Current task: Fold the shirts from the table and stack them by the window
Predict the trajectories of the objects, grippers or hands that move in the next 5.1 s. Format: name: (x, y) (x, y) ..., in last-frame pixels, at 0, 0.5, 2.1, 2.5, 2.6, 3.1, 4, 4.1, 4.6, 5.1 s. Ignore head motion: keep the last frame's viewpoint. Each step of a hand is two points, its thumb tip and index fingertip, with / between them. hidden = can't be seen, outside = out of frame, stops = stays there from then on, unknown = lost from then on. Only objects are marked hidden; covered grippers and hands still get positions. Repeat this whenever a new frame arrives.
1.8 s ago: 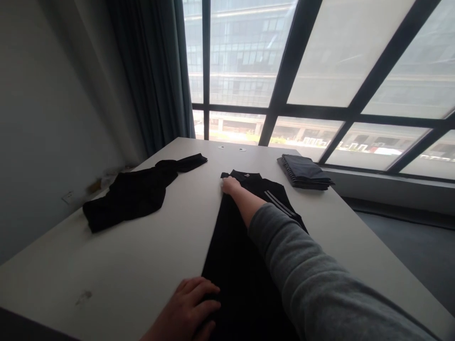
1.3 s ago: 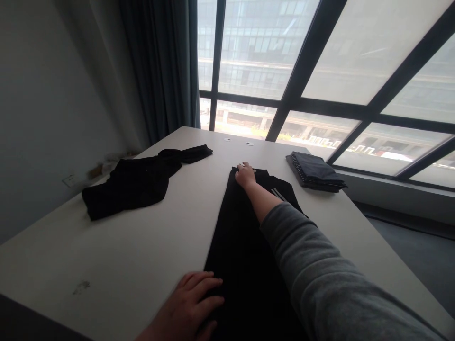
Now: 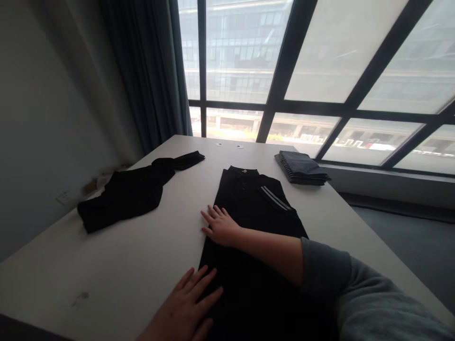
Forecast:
black polo shirt with white stripes: (249, 232) (249, 240) (256, 238) (253, 239) (252, 238) (242, 235) (241, 232) (241, 232) (242, 235) (243, 235)
left hand: (202, 316)/(224, 291) (203, 311)/(225, 291) outside outside outside (248, 331)/(247, 336) outside/(248, 326) outside/(249, 328) (237, 293)/(240, 285) (225, 271)/(229, 265)
right hand: (201, 227)/(202, 210) (215, 198)/(221, 187) (277, 188)/(274, 187) (275, 179)/(272, 181) (270, 177)/(268, 178) (242, 183)/(246, 176) (248, 207)/(244, 196) (248, 227)/(241, 214) (250, 254)/(243, 232) unknown

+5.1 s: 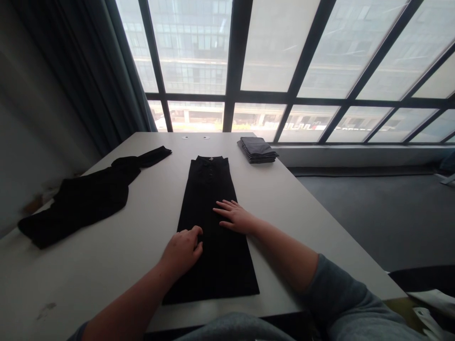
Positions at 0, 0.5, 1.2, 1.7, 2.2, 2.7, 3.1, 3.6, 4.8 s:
left hand: (198, 243)/(201, 238) (197, 242)/(201, 239) (199, 245)/(197, 252) (207, 247)/(203, 253) (210, 250)/(210, 248) (213, 251)/(212, 230) (200, 236)/(204, 228) (208, 186)/(212, 184) (190, 286)/(204, 258)

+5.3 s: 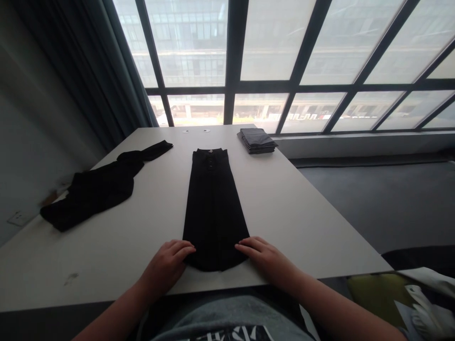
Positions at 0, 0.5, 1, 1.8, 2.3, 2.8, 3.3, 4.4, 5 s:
black polo shirt with white stripes: (213, 204) (213, 215) (214, 204) (213, 198) (213, 202) (213, 204) (214, 204) (215, 210) (215, 212)
left hand: (179, 259)/(194, 253) (183, 270)/(193, 267) (190, 211)/(190, 210) (208, 224)/(210, 207) (212, 255)/(223, 234) (205, 275)/(223, 255) (187, 228)/(193, 211) (204, 160)/(202, 157) (197, 178)/(199, 172)
right hand: (254, 254)/(235, 248) (255, 267)/(246, 267) (239, 208)/(239, 208) (224, 224)/(220, 206) (228, 241)/(221, 220) (230, 250)/(218, 229) (238, 228)/(227, 212) (223, 159)/(223, 153) (230, 176)/(225, 172)

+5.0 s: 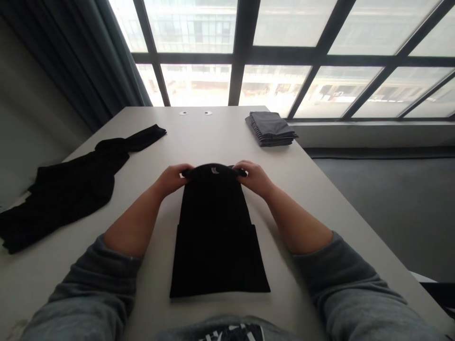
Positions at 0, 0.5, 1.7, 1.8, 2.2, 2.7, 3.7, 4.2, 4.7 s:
black polo shirt with white stripes: (216, 225) (217, 230) (216, 232) (216, 233) (216, 233) (216, 233) (215, 232) (214, 229) (213, 257)
left hand: (194, 179)/(197, 171) (184, 189)/(191, 187) (212, 181)/(214, 175) (222, 195)/(227, 183) (216, 193)/(225, 187) (207, 184)/(204, 172) (178, 278)/(194, 273) (178, 272)/(190, 261) (164, 315)/(181, 307)
right hand: (237, 178)/(231, 172) (243, 189)/(233, 187) (240, 178)/(243, 173) (239, 181)/(242, 176) (239, 186)/(241, 187) (219, 183)/(221, 171) (255, 280)/(236, 262) (259, 276)/(235, 260) (266, 309)/(247, 299)

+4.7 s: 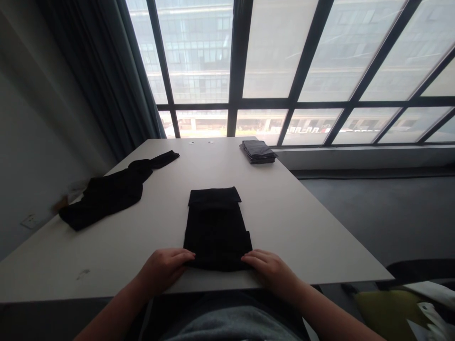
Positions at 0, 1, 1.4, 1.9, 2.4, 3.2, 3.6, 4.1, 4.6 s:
black polo shirt with white stripes: (215, 229) (216, 222) (217, 224) (218, 233) (216, 224) (226, 193) (231, 158) (255, 129) (259, 145)
left hand: (183, 263)/(194, 260) (195, 204)/(195, 201) (212, 205)/(214, 203) (215, 212)/(213, 211) (211, 206)/(209, 207) (197, 200)/(195, 206) stops
right hand: (254, 265)/(240, 259) (238, 203)/(236, 199) (220, 211)/(220, 202) (227, 214)/(228, 210) (232, 210)/(229, 193) (234, 180)/(226, 179) (235, 138)/(232, 137) (259, 136)/(265, 129) (261, 157)/(266, 152)

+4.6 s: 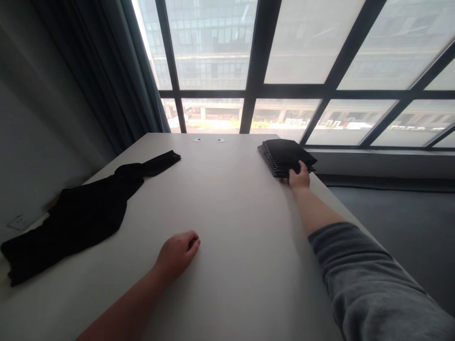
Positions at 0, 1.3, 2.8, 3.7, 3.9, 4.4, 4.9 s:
black shirt: (91, 208) (142, 221) (178, 239) (186, 233) (189, 232) (188, 230) (188, 227)
left hand: (197, 242)/(196, 246) (160, 234)/(161, 226) (174, 274)/(174, 264) (188, 251)/(191, 239) (194, 257)/(189, 244) (207, 271)/(209, 241) (214, 266)/(204, 236)
right hand: (290, 170)/(298, 162) (238, 274)/(228, 268) (239, 258)/(236, 251) (270, 253)/(260, 243) (255, 252)/(252, 244) (250, 251)/(247, 245) (256, 262)/(249, 243)

